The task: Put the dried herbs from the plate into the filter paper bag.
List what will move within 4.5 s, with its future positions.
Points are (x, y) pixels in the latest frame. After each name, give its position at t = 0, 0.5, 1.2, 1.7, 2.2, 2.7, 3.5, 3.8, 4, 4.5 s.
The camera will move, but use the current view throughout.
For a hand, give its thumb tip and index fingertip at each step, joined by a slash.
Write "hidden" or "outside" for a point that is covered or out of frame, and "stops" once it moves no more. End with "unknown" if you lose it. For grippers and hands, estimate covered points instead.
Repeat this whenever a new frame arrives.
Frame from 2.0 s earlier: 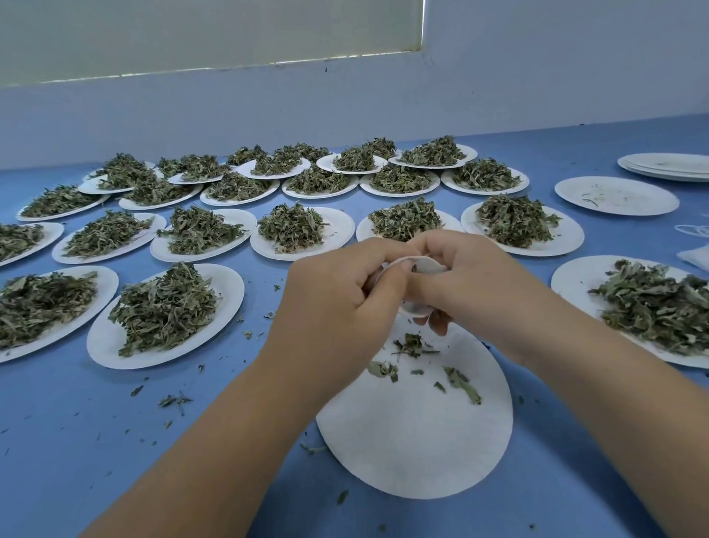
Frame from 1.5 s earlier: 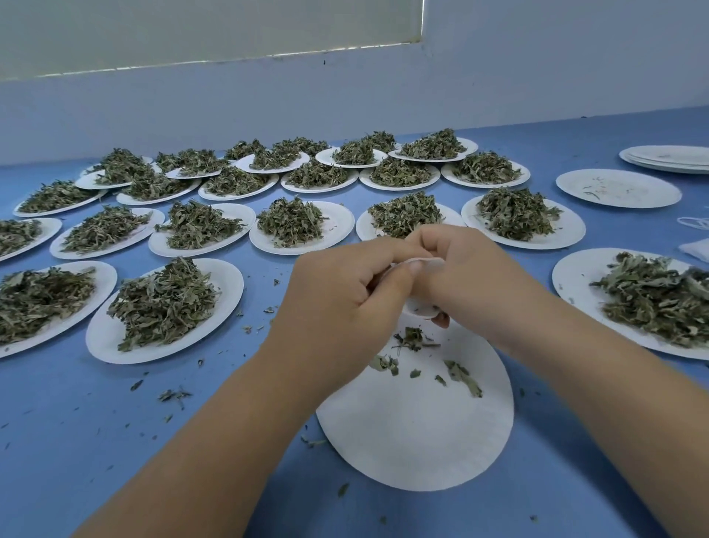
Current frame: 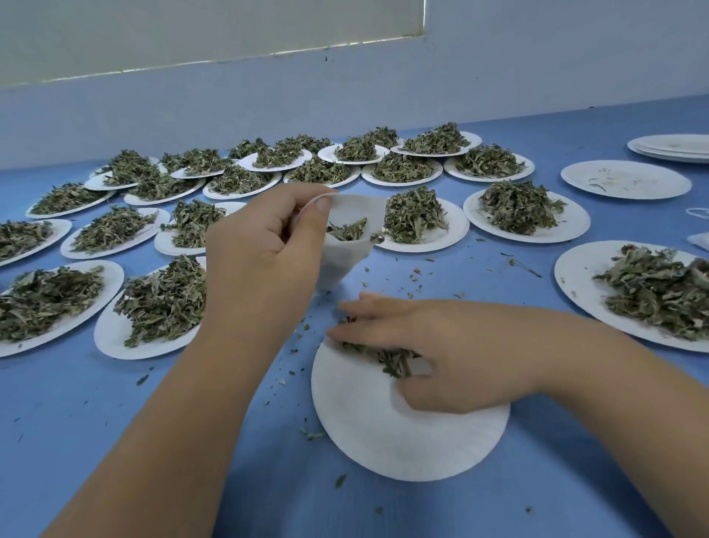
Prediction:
white filter paper bag: (348, 235) (347, 238) (350, 238) (354, 242) (352, 239) (382, 257) (396, 274) (395, 271) (394, 270) (396, 264)
small clump of dried herbs: (388, 355) (405, 366) (407, 373) (391, 379) (400, 362) (416, 282) (418, 275) (409, 268) (407, 271) hidden
left hand: (323, 196)/(348, 192) (326, 201)/(351, 202) (329, 203)/(351, 204) (330, 206)/(352, 206) (327, 205)/(347, 202) (365, 228)/(380, 225) (385, 247)/(408, 251) (385, 242)/(409, 244) (383, 242)/(411, 248) (384, 242)/(413, 247)
right hand: (396, 378)/(320, 330) (392, 359)/(358, 343) (416, 411)/(345, 357) (387, 400)/(345, 387) (399, 372)/(369, 380) (402, 299)/(387, 289) (414, 280)/(392, 287) (397, 282)/(398, 248) (394, 287)/(393, 271) (387, 277)/(384, 275)

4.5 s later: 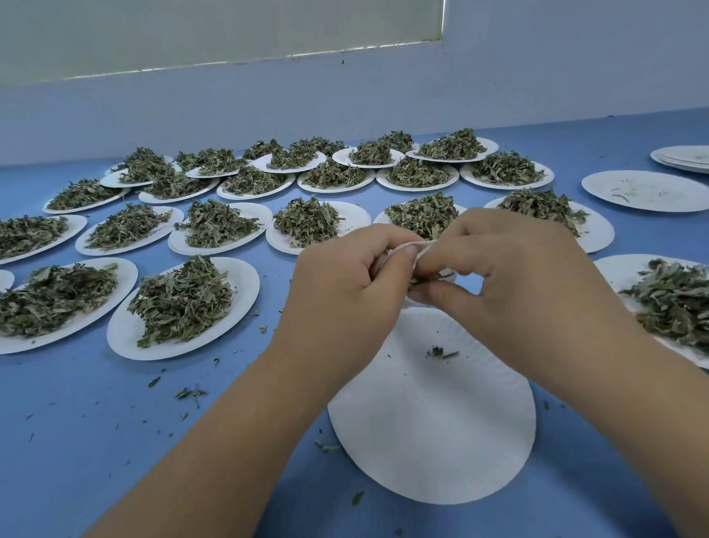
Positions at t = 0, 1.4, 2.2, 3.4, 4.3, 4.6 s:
white filter paper bag: (419, 273) (401, 257) (412, 261) (414, 267) (454, 300) (432, 282)
small clump of dried herbs: hidden (405, 259) (415, 267) (417, 275) hidden hidden
left hand: (407, 249)/(438, 256) (376, 226)/(402, 227) (391, 235)/(413, 239) (402, 241)/(420, 239) (443, 269)/(469, 264) (413, 244)/(436, 241)
right hand: (409, 286)/(406, 284) (436, 346)/(442, 364) (439, 224)/(448, 247) (414, 276)/(434, 269) (434, 287)/(414, 281) (414, 294)/(398, 258)

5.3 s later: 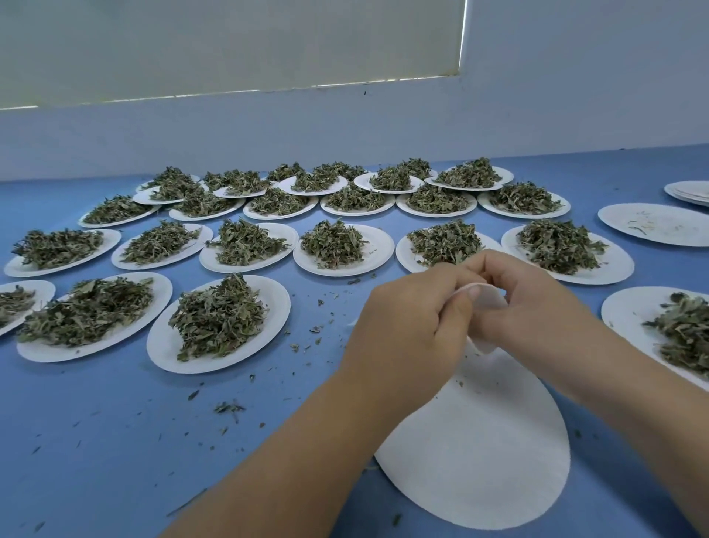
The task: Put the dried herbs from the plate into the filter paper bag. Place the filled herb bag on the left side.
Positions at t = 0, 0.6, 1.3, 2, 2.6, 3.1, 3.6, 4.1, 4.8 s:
white filter paper bag: (479, 312) (459, 284) (286, 217) outside outside outside outside hidden hidden
white paper plate: (470, 430) (470, 430) (470, 430) (470, 430) (470, 430) (470, 430) (470, 430) (470, 430) (506, 367)
left hand: (466, 283)/(486, 284) (480, 283)/(449, 226) (316, 247)/(292, 235) outside outside outside outside (349, 304)/(374, 303) (416, 313)/(406, 274)
right hand: (453, 313)/(450, 301) (473, 252)/(460, 256) (367, 242)/(353, 231) outside outside outside outside (433, 276)/(412, 279) (582, 323)/(577, 328)

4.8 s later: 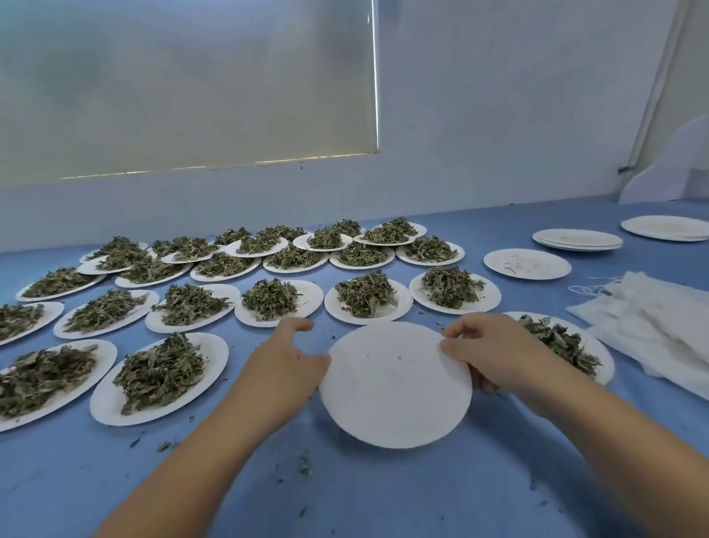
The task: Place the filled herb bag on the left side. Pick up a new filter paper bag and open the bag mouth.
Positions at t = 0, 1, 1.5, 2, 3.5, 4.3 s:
white paper plate: (395, 384) (519, 258) stops
paper plate of dried herbs: (557, 348) (557, 348) (557, 348) (557, 348) (466, 353) (396, 408)
white filter paper bag: (656, 318) (656, 318) (656, 318) (656, 318) (636, 314) (569, 294)
left hand: (325, 350)/(319, 320) (427, 337)/(434, 334) (426, 350)/(436, 355) (473, 347)/(460, 354) (403, 352)/(402, 355) (340, 372)/(328, 382)
right hand: (443, 344)/(440, 348) (565, 261)/(562, 263) (594, 325)/(618, 332) (605, 344)/(630, 339) (617, 291)/(623, 310) (574, 248)/(565, 260)

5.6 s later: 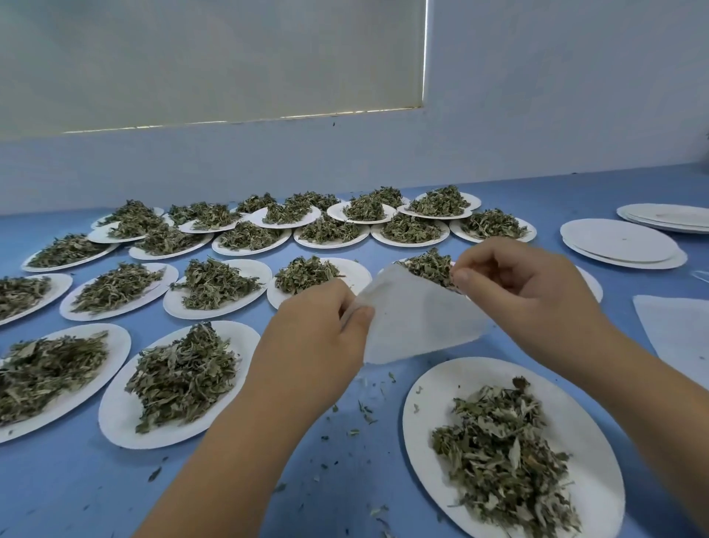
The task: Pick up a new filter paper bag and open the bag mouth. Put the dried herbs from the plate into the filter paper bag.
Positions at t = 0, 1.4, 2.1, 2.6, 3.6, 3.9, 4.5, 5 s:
white filter paper bag: (419, 316) (427, 331) (418, 319) (418, 313) (439, 333) (422, 333) (424, 326) (424, 321)
pinch of dried herbs: hidden hidden hidden hidden (512, 407) (512, 407) (512, 407) (492, 400)
left hand: (365, 300)/(344, 328) (408, 307)/(399, 333) (387, 297)/(396, 308) (394, 294)/(402, 303) (420, 312)/(407, 319) (394, 308)/(410, 309) (384, 319)/(399, 317) (389, 311)/(396, 311)
right hand: (455, 275)/(453, 283) (427, 307)/(422, 298) (435, 314)/(423, 286) (414, 319)/(402, 293) (441, 334)/(412, 309) (430, 328)/(422, 297) (483, 435)/(449, 380) (469, 423)/(454, 406)

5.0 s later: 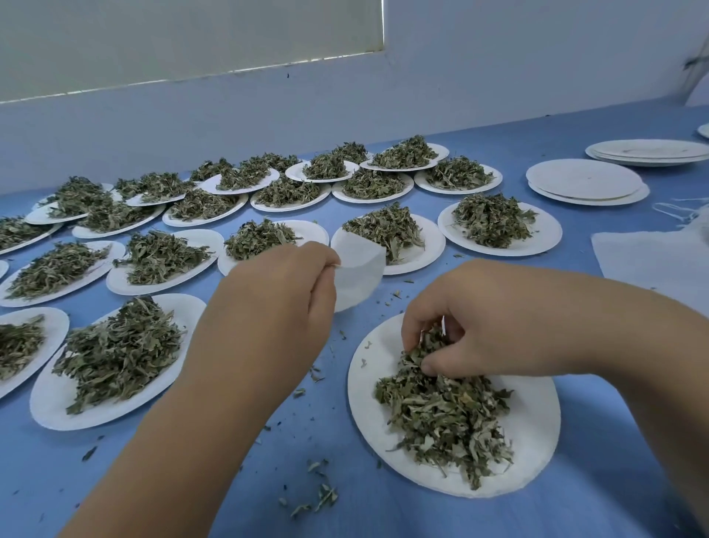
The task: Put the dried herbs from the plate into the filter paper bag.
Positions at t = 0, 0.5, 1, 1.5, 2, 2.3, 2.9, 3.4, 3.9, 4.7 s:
white filter paper bag: (357, 271) (380, 308) (378, 310) (376, 315) (379, 318) (370, 318) (370, 306) (373, 308) (373, 308) (373, 300)
pinch of dried herbs: (434, 346) (431, 326) (407, 309) (399, 310) (394, 326) (386, 326) (385, 325) (391, 305) (391, 312) (386, 302)
left hand: (323, 264)/(334, 264) (349, 285)/(362, 291) (367, 288)/(383, 295) (367, 293)/(389, 301) (363, 298)/(390, 313) (362, 287)/(380, 298) (358, 278)/(365, 294) (363, 284)/(384, 288) (370, 280)/(397, 284) (365, 271)/(384, 273)
right hand: (409, 371)/(396, 356) (419, 335)/(403, 318) (385, 314)/(386, 306) (360, 334)/(371, 311) (382, 314)/(384, 312) (371, 307)/(369, 303) (359, 381)/(380, 292) (376, 308)/(380, 291) (374, 306)/(368, 299) (370, 307)/(372, 277)

